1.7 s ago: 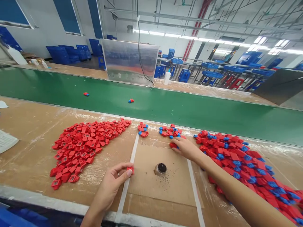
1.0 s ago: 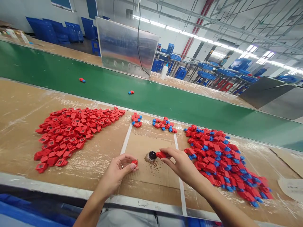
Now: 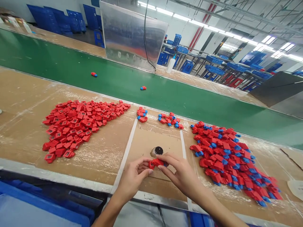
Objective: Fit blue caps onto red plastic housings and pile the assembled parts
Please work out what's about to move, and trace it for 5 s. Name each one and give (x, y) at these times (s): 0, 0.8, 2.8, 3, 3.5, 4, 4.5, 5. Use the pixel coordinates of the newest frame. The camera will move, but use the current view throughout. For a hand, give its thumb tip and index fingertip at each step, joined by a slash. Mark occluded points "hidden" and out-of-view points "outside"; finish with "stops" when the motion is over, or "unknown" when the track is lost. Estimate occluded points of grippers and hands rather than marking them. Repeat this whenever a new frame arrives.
red square plastic cap: (151, 165) (149, 170) hidden hidden hidden hidden hidden hidden
red housing with blue tip: (159, 163) (154, 169) hidden hidden hidden hidden hidden hidden
red square plastic cap: hidden hidden (111, 123) (118, 127) (144, 151) (152, 164) stops
red housing with blue tip: (143, 88) (143, 88) hidden (167, 96) (173, 142) (170, 153) (168, 152) (159, 164)
left hand: (154, 171)/(156, 164) (151, 172)/(156, 172) (112, 122)/(112, 125) (117, 124)/(116, 127) (149, 153)/(147, 152) (157, 171)/(155, 166) (156, 170)/(155, 168) (156, 172)/(158, 167)
right hand: (160, 166)/(155, 159) (157, 171)/(150, 169) (156, 94)/(158, 93) (165, 98)/(166, 95) (169, 148)/(166, 140) (166, 155)/(164, 152) (166, 153)/(164, 151) (162, 165)/(157, 160)

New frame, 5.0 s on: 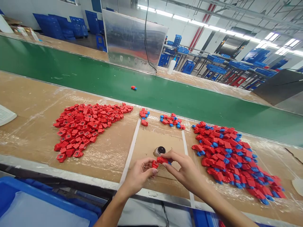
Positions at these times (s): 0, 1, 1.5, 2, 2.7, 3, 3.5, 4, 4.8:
red square plastic cap: (155, 165) (175, 159) hidden hidden hidden hidden hidden hidden hidden
red housing with blue tip: (163, 161) (182, 158) hidden hidden hidden hidden hidden hidden hidden
red square plastic cap: hidden hidden hidden (109, 126) (139, 155) (149, 161) (156, 163) (157, 165) (155, 171)
red housing with blue tip: (134, 88) (134, 88) (134, 88) (145, 81) (177, 134) (181, 153) (175, 154) (171, 159) (161, 170)
left hand: (159, 170)/(161, 165) (148, 157)/(149, 149) (113, 117)/(111, 119) (112, 126)/(111, 124) (147, 154)/(147, 157) (153, 163)/(155, 161) (161, 169)/(159, 163) (160, 172)/(161, 166) (157, 176)/(161, 176)
right hand: (165, 163)/(161, 159) (187, 159)/(184, 156) (235, 118)/(234, 120) (144, 92)/(146, 90) (171, 140)/(168, 138) (172, 151)/(169, 147) (169, 153)/(166, 149) (169, 159)/(164, 155) (163, 172)/(157, 172)

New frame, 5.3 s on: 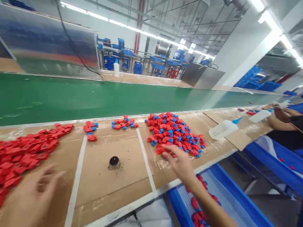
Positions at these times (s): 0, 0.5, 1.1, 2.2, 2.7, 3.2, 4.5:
red square plastic cap: hidden hidden (72, 183) (99, 189) (107, 190) (109, 193) hidden
red housing with blue tip: (134, 125) (134, 125) (136, 129) (122, 164) (120, 165) (114, 185) hidden
right hand: (164, 153)/(162, 149) (180, 138)/(180, 133) (132, 131)/(135, 129) (121, 167)/(118, 164) (119, 167)/(115, 166) (114, 190)/(109, 186) (177, 146)/(179, 142)

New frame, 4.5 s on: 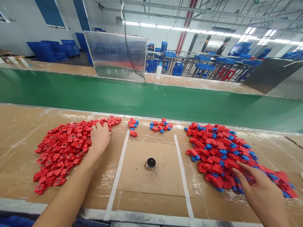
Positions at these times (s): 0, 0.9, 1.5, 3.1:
red square plastic cap: hidden (114, 162) (132, 173) (148, 185)
red housing with blue tip: hidden (155, 130) (165, 160) (153, 183)
left hand: (111, 131)/(111, 128) (116, 163)/(121, 156) (133, 174)/(129, 176) (151, 192)/(151, 185)
right hand: (234, 169)/(235, 164) (159, 129)/(159, 129) (167, 161)/(163, 154) (155, 186)/(149, 180)

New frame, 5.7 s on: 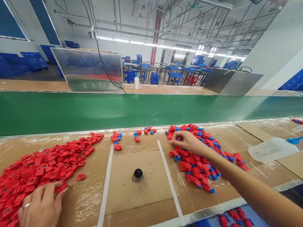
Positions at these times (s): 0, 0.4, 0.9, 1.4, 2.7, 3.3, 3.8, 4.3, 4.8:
red square plastic cap: hidden (109, 188) (112, 195) (121, 192) (134, 200) (137, 200) (137, 201) (136, 204) (182, 159)
red housing with blue tip: (173, 142) (169, 180) (169, 178) (166, 179) (138, 183) (130, 196) (131, 204) (133, 203) (186, 159)
right hand: (170, 142)/(173, 144) (170, 180)/(173, 186) (170, 176)/(169, 172) (169, 178)/(169, 176) (146, 180)/(145, 177) (143, 190)/(141, 186) (142, 200)/(141, 198) (141, 202)/(142, 208) (185, 161)/(184, 160)

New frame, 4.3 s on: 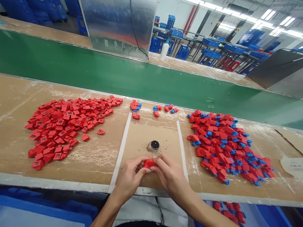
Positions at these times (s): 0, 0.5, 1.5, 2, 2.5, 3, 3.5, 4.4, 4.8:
red square plastic cap: (148, 164) (205, 141) hidden hidden hidden hidden hidden hidden hidden
red housing with blue tip: (153, 163) (213, 142) hidden hidden hidden hidden hidden hidden hidden
red square plastic cap: hidden hidden (111, 143) (138, 155) (147, 161) (148, 164) (148, 162) (147, 166) (148, 163)
red housing with blue tip: (156, 113) (156, 113) (164, 116) (173, 140) (164, 145) (162, 146) (157, 154) (151, 165) (153, 163)
left hand: (150, 167)/(153, 165) (119, 139)/(114, 129) (115, 145)/(113, 141) (143, 157)/(141, 152) (152, 166)/(149, 162) (153, 168)/(151, 165) (151, 168)/(153, 163) (149, 169)/(155, 167) (152, 170)/(155, 165)
right hand: (155, 164)/(154, 169) (209, 144)/(206, 142) (163, 118)/(163, 116) (174, 141)/(170, 138) (163, 148)/(160, 145) (161, 147)/(157, 146) (158, 155)/(153, 151) (153, 166)/(148, 168) (154, 165)/(149, 166)

